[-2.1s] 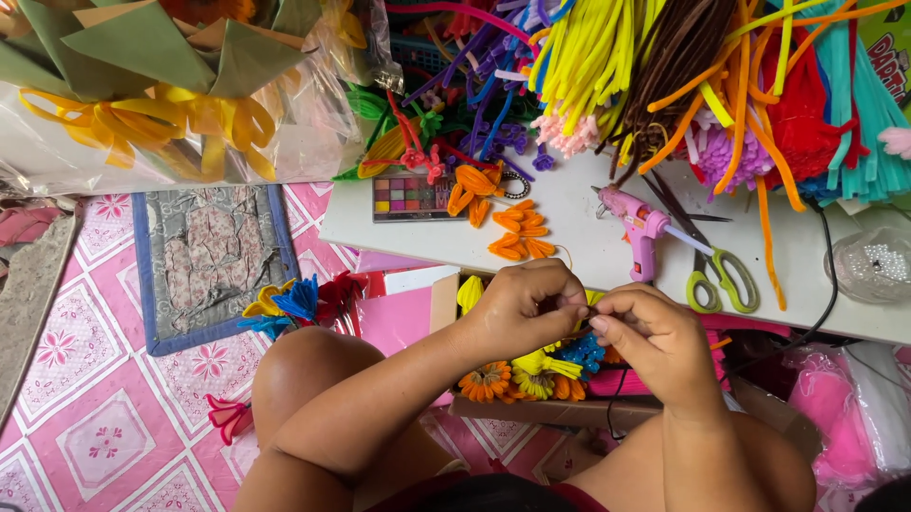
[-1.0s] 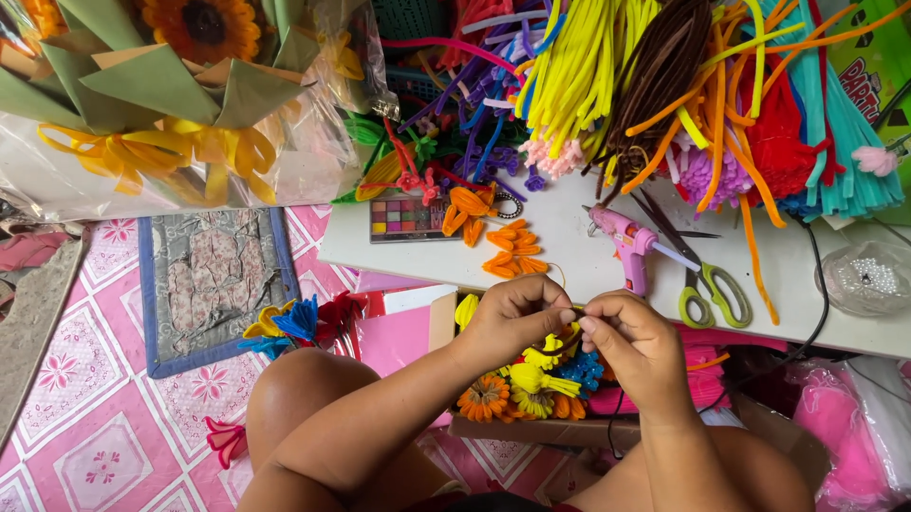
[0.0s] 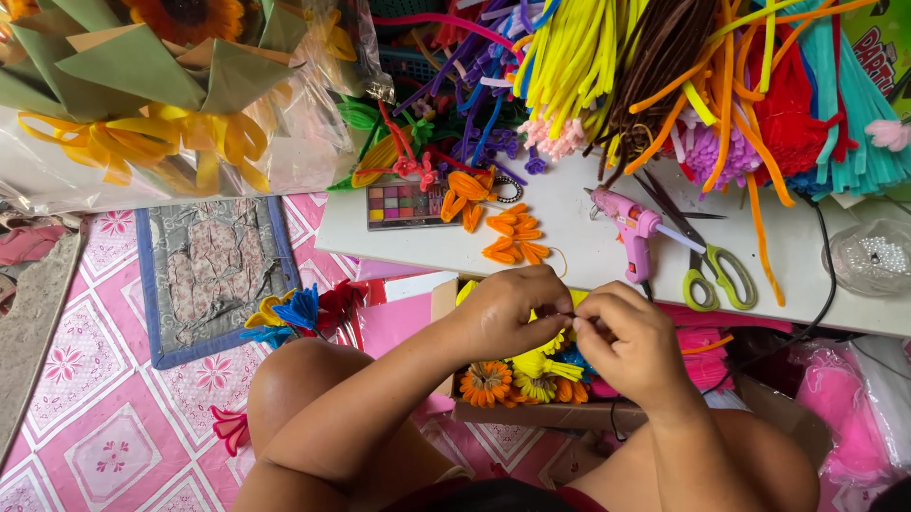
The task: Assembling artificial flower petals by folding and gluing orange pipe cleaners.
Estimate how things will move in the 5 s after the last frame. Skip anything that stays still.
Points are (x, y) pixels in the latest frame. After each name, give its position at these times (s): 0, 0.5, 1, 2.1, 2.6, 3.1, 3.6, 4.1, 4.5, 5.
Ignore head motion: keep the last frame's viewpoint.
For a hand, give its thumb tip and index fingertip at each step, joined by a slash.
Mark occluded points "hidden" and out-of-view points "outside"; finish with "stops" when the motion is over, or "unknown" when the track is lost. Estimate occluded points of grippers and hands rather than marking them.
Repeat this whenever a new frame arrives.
left hand: (564, 319)/(564, 313) (563, 306)/(559, 306) (556, 323)/(553, 317) (562, 311)/(557, 315) (562, 324)/(562, 314) (573, 325)/(568, 321) (564, 330)/(564, 334) (569, 320)/(563, 320) (557, 315)/(555, 315) (559, 311)/(556, 305)

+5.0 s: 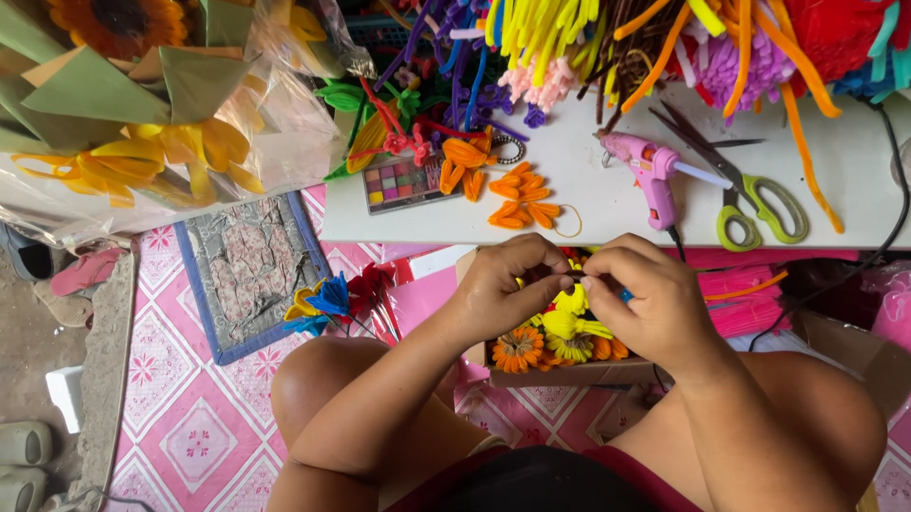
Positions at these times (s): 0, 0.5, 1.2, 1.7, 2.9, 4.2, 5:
small brown pipe cleaner coil: (576, 277) (571, 271) (567, 271) (570, 274) (567, 276) (564, 297) (571, 277)
left hand: (565, 281)/(562, 275) (559, 279)/(556, 279) (556, 273)/(554, 278) (564, 282)/(560, 272) (550, 281)/(553, 280) (552, 300)/(553, 295) (554, 281)/(555, 287)
right hand: (585, 276)/(581, 276) (584, 273)/(582, 273) (582, 275)/(579, 273) (579, 277)/(574, 275) (581, 282)/(579, 285) (575, 297)/(571, 298) (586, 281)/(582, 288)

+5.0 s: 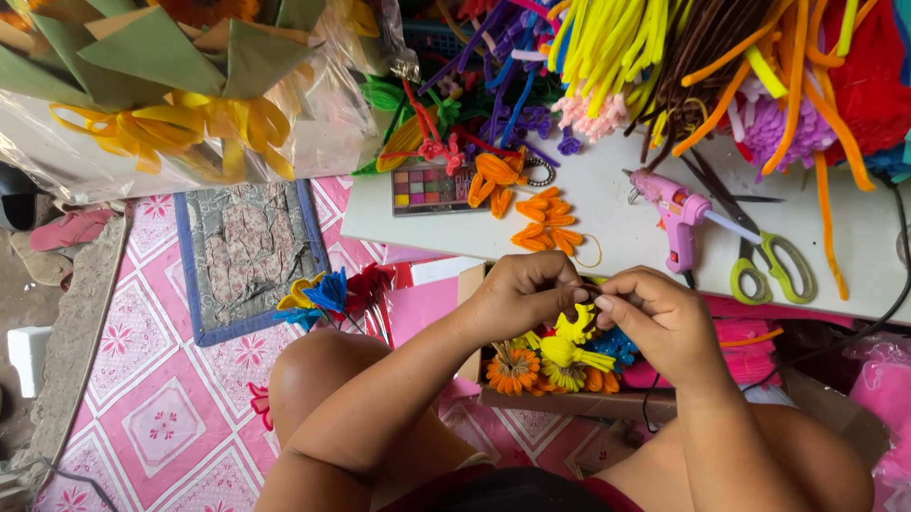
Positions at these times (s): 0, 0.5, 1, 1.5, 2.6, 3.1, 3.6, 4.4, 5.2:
small brown pipe cleaner coil: (592, 293) (583, 301) (588, 295) (587, 283) (576, 298) (576, 313) (577, 295) (586, 295) (560, 248)
pink hot glue gun: (678, 210) (678, 210) (678, 210) (678, 210) (678, 210) (678, 210) (678, 210) (678, 210) (708, 222)
left hand: (576, 294)/(576, 300) (573, 306)/(576, 302) (580, 301)/(580, 284) (578, 286)/(575, 289) (562, 299)/(564, 299) (564, 313)/(569, 309) (564, 293)/(566, 289) (574, 298)/(573, 299) (551, 249)/(540, 252)
right hand: (605, 298)/(600, 304) (593, 303)/(587, 301) (592, 300)/(587, 301) (601, 292)/(594, 298) (593, 304)/(586, 307) (584, 317)/(582, 319) (592, 307)/(588, 288) (598, 306)/(588, 281) (675, 250)/(681, 206)

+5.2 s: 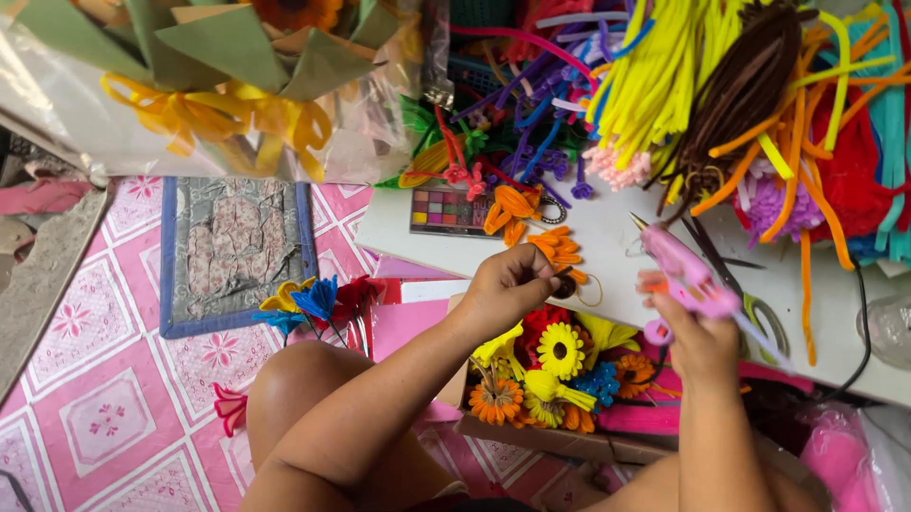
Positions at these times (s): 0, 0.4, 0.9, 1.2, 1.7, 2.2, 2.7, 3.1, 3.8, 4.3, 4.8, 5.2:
small brown pipe cleaner coil: (564, 286) (562, 277) (560, 277) (559, 277) (556, 273) (558, 277) (558, 276) (558, 277) (557, 270) (568, 299) (587, 323) (586, 323)
pink hot glue gun: (690, 282) (645, 344) (636, 341) (637, 341) (643, 339) (675, 287) (641, 337) (642, 336) (679, 321) (662, 261) (672, 260) (672, 260)
left hand: (554, 286)/(545, 287) (552, 276)/(541, 278) (551, 276)/(541, 278) (551, 277)/(539, 279) (545, 272)/(537, 274) (546, 276)/(546, 276) (550, 274)/(543, 275) (551, 275)/(544, 276) (547, 268)/(542, 270) (559, 295)/(557, 297) (573, 324)/(573, 324) (570, 320)/(571, 322)
right hand: (659, 303)/(668, 264) (616, 356)/(637, 347) (607, 352)/(632, 346) (606, 349)/(633, 343) (617, 351)/(636, 337) (649, 300)/(665, 299) (615, 348)/(631, 339) (615, 345)/(639, 346) (658, 338)/(656, 311) (638, 289)/(662, 280) (617, 329)/(598, 305) (616, 332)/(597, 319)

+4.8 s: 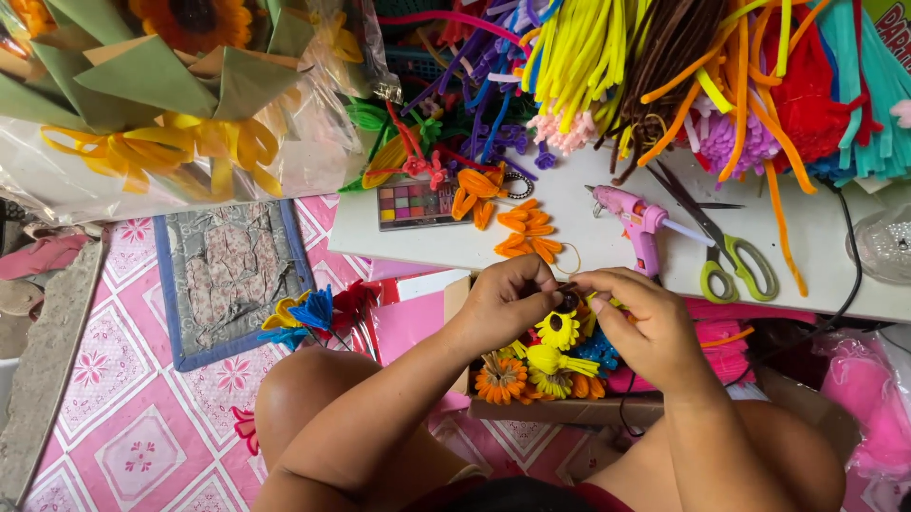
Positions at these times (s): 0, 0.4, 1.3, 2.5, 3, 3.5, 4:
small brown pipe cleaner coil: (565, 299) (563, 300) (564, 298) (567, 322) (584, 325) (582, 324) (571, 307)
left hand: (553, 302)/(553, 302) (549, 298)/(550, 300) (553, 297)/(546, 298) (553, 320)/(559, 320) (567, 327)/(569, 320) (569, 325)/(569, 322) (558, 304)/(560, 301)
right hand: (596, 300)/(573, 279) (593, 304)/(572, 294) (591, 323)/(573, 302) (591, 350)/(573, 334) (581, 336)/(592, 295) (600, 331)/(595, 295) (659, 314)/(649, 334)

